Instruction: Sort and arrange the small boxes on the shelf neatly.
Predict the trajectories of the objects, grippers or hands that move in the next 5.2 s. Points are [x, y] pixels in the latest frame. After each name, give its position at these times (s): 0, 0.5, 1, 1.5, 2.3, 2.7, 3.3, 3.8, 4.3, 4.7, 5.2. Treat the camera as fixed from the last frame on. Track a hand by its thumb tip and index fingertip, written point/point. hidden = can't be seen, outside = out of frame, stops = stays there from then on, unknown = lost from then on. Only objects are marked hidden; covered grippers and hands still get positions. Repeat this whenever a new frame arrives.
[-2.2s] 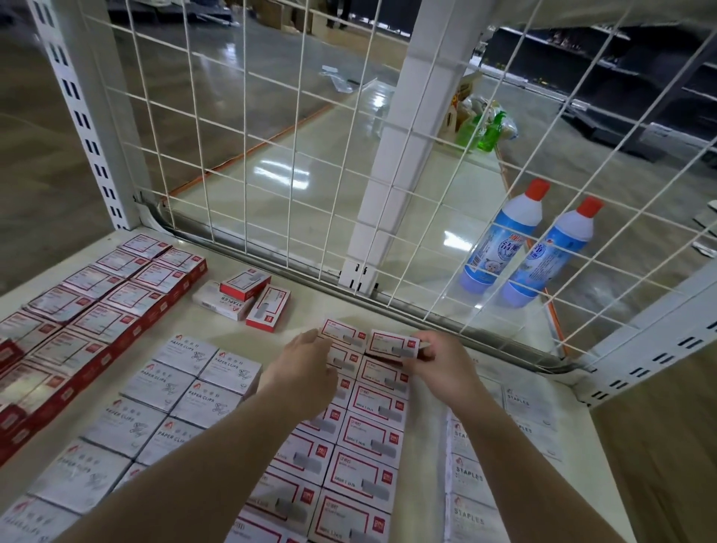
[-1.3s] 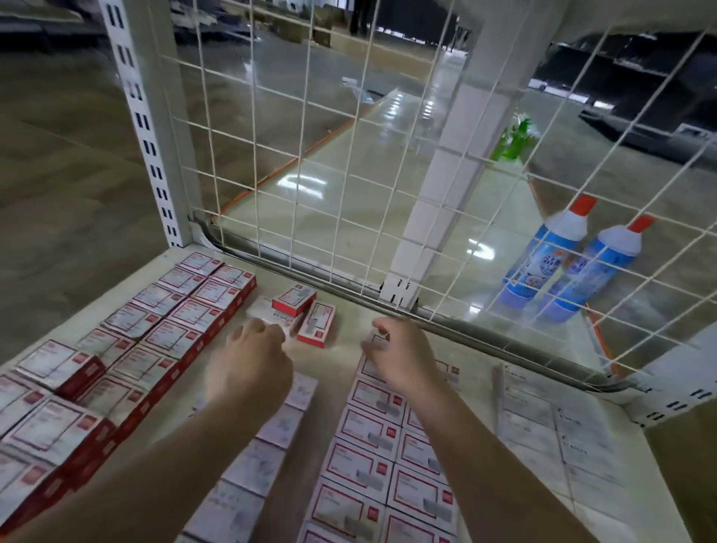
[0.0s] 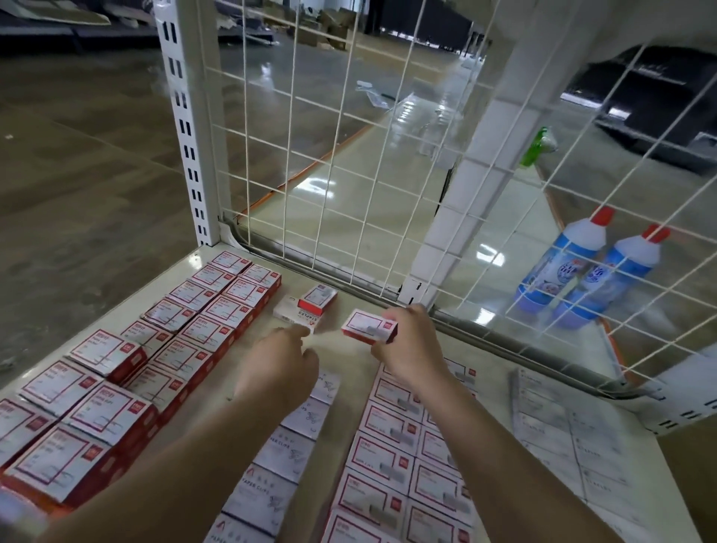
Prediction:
red and white staple box: [370, 327] [409, 364] [424, 352] [431, 330] [416, 330] stops
red and white staple box: [317, 298] [317, 298] [317, 298] [317, 298] [317, 298] [317, 298] [318, 296] [319, 299] [383, 339] [417, 375] [429, 366]
left hand: [308, 342]/[308, 318] [380, 367]/[387, 357] [392, 352]/[389, 333] [403, 368]/[402, 326] [400, 362]/[402, 320] [305, 326]/[316, 315] [275, 341]/[282, 349] [277, 344]/[287, 336] [338, 329]/[338, 355] [392, 371]/[401, 373] [407, 395]/[414, 390]
right hand: [370, 341]/[377, 321] [422, 381]/[410, 337] [429, 363]/[433, 336] [435, 335]/[433, 334] [424, 340]/[415, 339] [375, 317]/[378, 300] [301, 295]/[326, 306] [318, 310]/[328, 319] [391, 355]/[398, 328] [424, 378]/[425, 351] [429, 374]/[438, 332]

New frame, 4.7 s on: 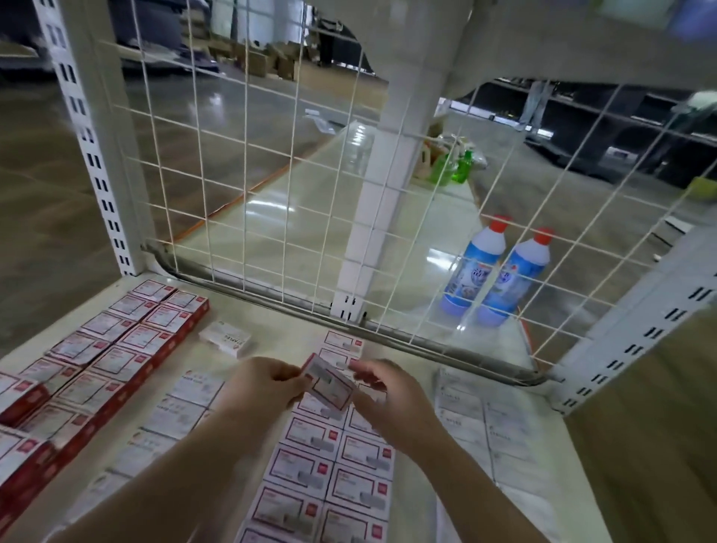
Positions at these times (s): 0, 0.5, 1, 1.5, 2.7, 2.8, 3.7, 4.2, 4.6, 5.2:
red and white staple box: [329, 382] [344, 372] [336, 388] [347, 383] [383, 354] stops
white staples box: [225, 337] [225, 337] [225, 337] [225, 337] [225, 337] [225, 337] [225, 337] [236, 341] [292, 363] [389, 419]
left hand: [306, 380]/[313, 381] [323, 402]/[332, 397] [308, 396]/[309, 377] [320, 383]/[323, 366] [339, 393]/[339, 367] [340, 392]/[339, 366] [194, 360]/[201, 359] [186, 360]/[197, 356] [261, 362]/[268, 371] [374, 402]/[375, 401]
right hand: [332, 383]/[340, 358] [343, 380]/[351, 339] [345, 387]/[359, 374] [353, 402]/[361, 368] [392, 361]/[386, 366] [390, 362]/[387, 365] [262, 347]/[278, 327] [239, 350]/[247, 346] [291, 377]/[305, 350] [402, 402]/[393, 390]

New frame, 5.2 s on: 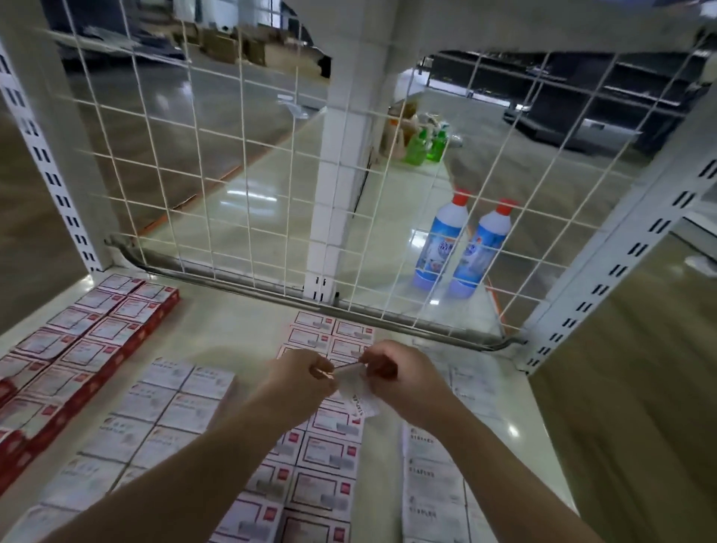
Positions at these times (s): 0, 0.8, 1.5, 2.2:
white staples box: [354, 387] [423, 383] [481, 354] [470, 358]
left hand: [339, 372]/[341, 371] [393, 381]/[396, 373] [431, 405]/[420, 373] [428, 410]/[418, 376]
right hand: [365, 370]/[356, 360] [432, 403]/[432, 366] [486, 362]/[484, 357] [478, 355]/[472, 365]

